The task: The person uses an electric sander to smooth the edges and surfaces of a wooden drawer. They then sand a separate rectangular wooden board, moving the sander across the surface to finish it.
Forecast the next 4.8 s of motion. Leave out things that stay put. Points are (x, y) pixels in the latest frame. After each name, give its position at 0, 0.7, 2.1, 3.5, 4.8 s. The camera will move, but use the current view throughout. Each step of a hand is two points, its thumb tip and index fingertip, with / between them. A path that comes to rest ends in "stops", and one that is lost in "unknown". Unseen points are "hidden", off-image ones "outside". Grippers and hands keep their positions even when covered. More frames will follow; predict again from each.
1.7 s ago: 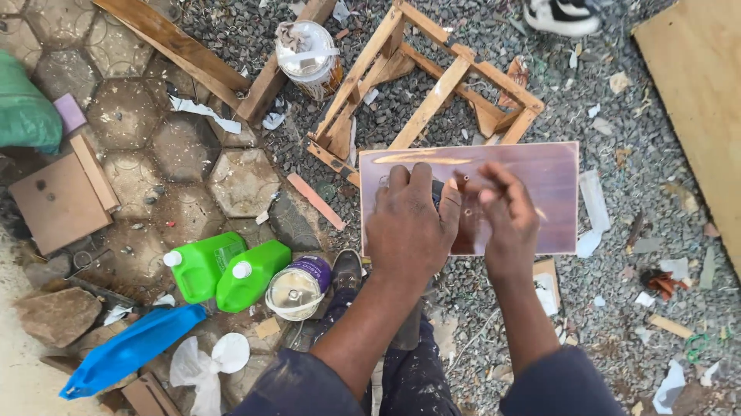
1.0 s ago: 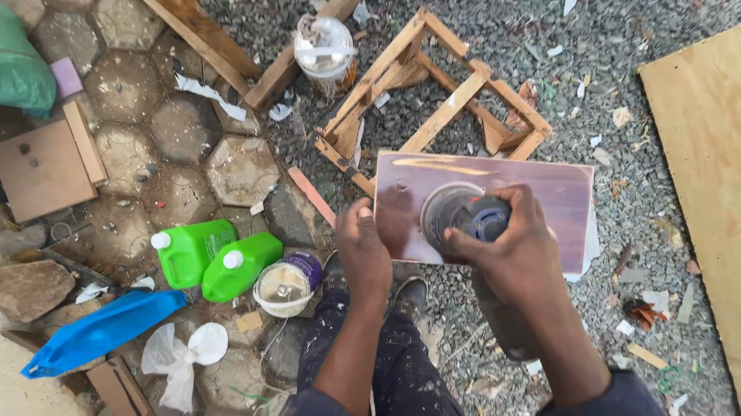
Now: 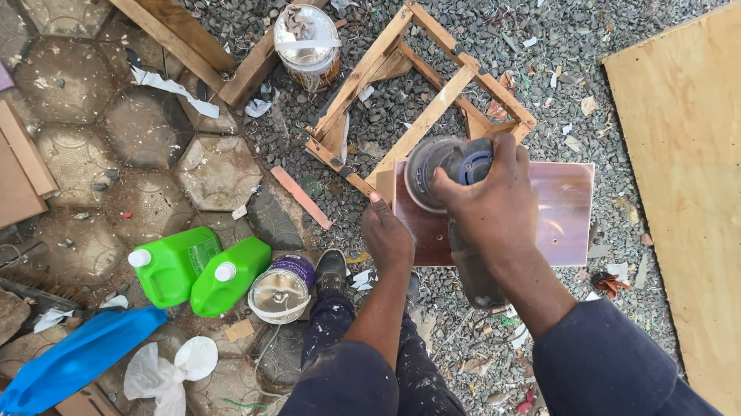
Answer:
grey and blue electric orbital sander: (461, 183) (454, 180) (438, 245) (539, 247) (509, 243)
left hand: (371, 196)/(396, 209) (369, 200)/(398, 209) (322, 199)/(394, 191) (432, 205)/(385, 172) (378, 182)/(391, 160)
right hand: (438, 177)/(486, 145) (436, 170)/(478, 136) (414, 250)/(456, 216) (527, 237)/(573, 222) (488, 241)/(526, 213)

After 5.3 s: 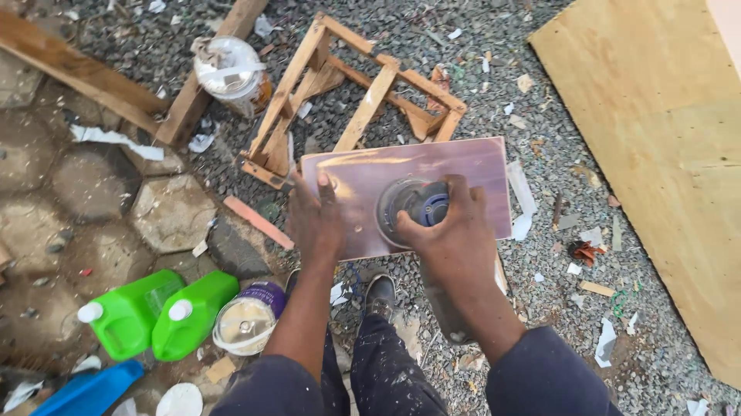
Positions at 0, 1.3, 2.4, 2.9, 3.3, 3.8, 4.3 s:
grey and blue electric orbital sander: (424, 216) (532, 198) (460, 129) (493, 177) (532, 185) (511, 205) (477, 162)
left hand: (324, 174)/(292, 172) (401, 179)/(372, 150) (395, 179)/(363, 155) (400, 179)/(375, 158) (406, 184)/(374, 159) (391, 181)/(374, 158) (381, 191)/(373, 161)
right hand: (398, 216)/(439, 186) (517, 206)/(552, 184) (439, 119)/(481, 95) (477, 175)/(520, 150) (527, 180)/(564, 163) (497, 207)/(535, 183) (466, 150)/(510, 127)

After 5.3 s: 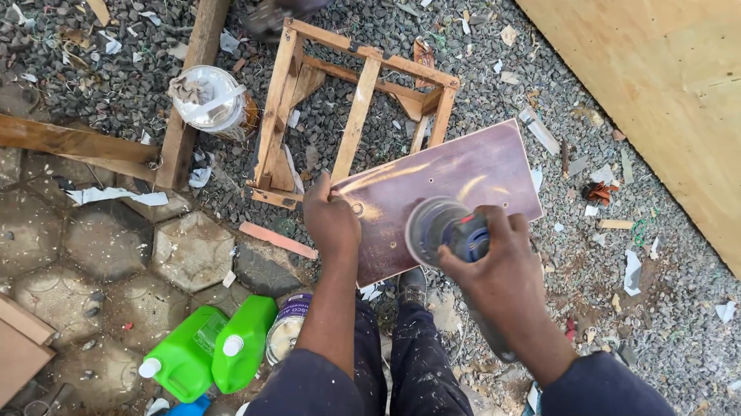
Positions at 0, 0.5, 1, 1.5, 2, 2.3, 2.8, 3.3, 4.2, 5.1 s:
grey and blue electric orbital sander: (456, 240) (463, 182) (428, 184) (480, 195) (438, 202) (417, 190) (404, 186) (365, 199) (378, 218) (461, 208)
left hand: (330, 192)/(322, 173) (329, 186)/(329, 186) (305, 152)/(339, 167) (343, 178)/(334, 180) (324, 176)/(324, 176) (324, 184)/(326, 183) (326, 179)/(330, 182) (274, 205)/(333, 187) (272, 217)/(333, 192) (340, 213)/(342, 201)
right hand: (439, 256)/(472, 220) (442, 180)/(486, 153) (404, 189)/(444, 158) (467, 191)/(513, 171) (429, 197)/(452, 173) (401, 174)/(437, 153) (384, 166)/(424, 140) (344, 188)/(384, 153) (358, 213)/(397, 176) (457, 190)/(491, 168)

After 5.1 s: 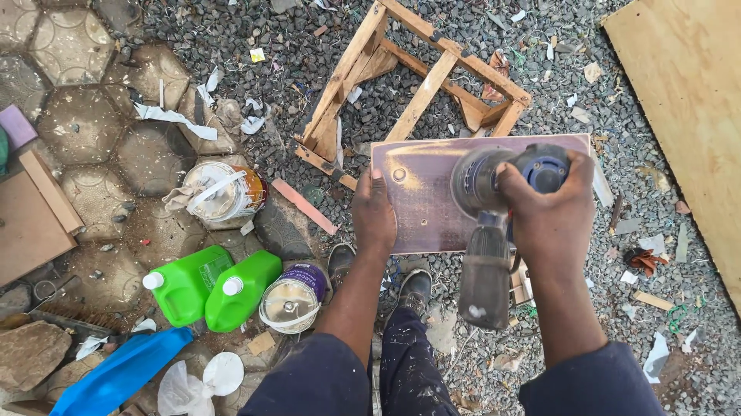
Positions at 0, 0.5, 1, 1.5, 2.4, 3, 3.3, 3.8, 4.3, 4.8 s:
grey and blue electric orbital sander: (507, 191) (512, 203) (479, 153) (459, 142) (450, 136) (494, 193) (506, 184) (475, 174) (485, 215) (469, 213)
left hand: (379, 169)/(383, 162) (410, 167)/(375, 164) (377, 168)/(374, 165) (357, 169)/(378, 167) (355, 168)/(384, 166) (403, 167)/(372, 165) (374, 169)/(381, 164) (355, 176)/(371, 169) (371, 170)/(379, 169) (376, 172)/(373, 167)
right hand: (510, 168)/(552, 157) (504, 192)/(547, 176) (461, 140)/(504, 113) (436, 131)/(485, 93) (428, 122)/(477, 83) (476, 186)/(524, 160) (500, 175)/(533, 153) (460, 166)/(494, 139) (477, 215)/(517, 194) (454, 216)/(494, 194)

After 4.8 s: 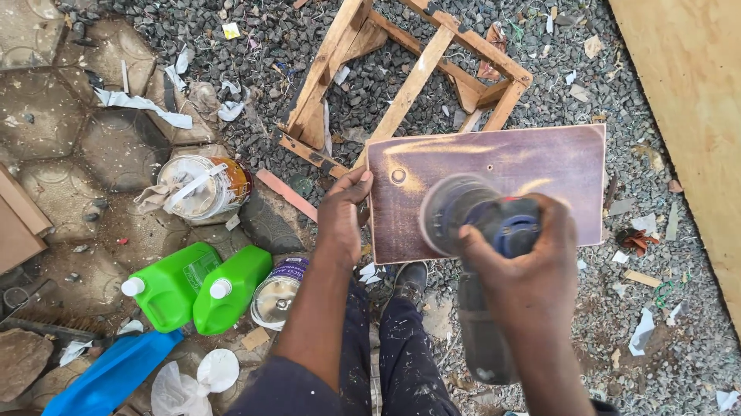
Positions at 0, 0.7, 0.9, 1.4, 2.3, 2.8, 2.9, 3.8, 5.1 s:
grey and blue electric orbital sander: (484, 231) (617, 207) (643, 167) (663, 156) (604, 222) (614, 251) (602, 256) (490, 247) (585, 207)
left hand: (374, 177)/(369, 168) (469, 173)/(440, 131) (475, 172)/(445, 132) (465, 168)/(451, 131) (440, 178)/(448, 141) (451, 174)/(452, 143) (451, 177)/(451, 143) (345, 200)/(382, 227) (398, 194)/(387, 221)
right hand: (467, 234)/(511, 209) (614, 199)/(656, 188) (647, 149)/(690, 137) (667, 138)/(706, 121) (585, 217)/(623, 185) (598, 249)/(639, 220) (580, 251)/(622, 218) (462, 245)/(513, 206) (575, 191)/(636, 175)

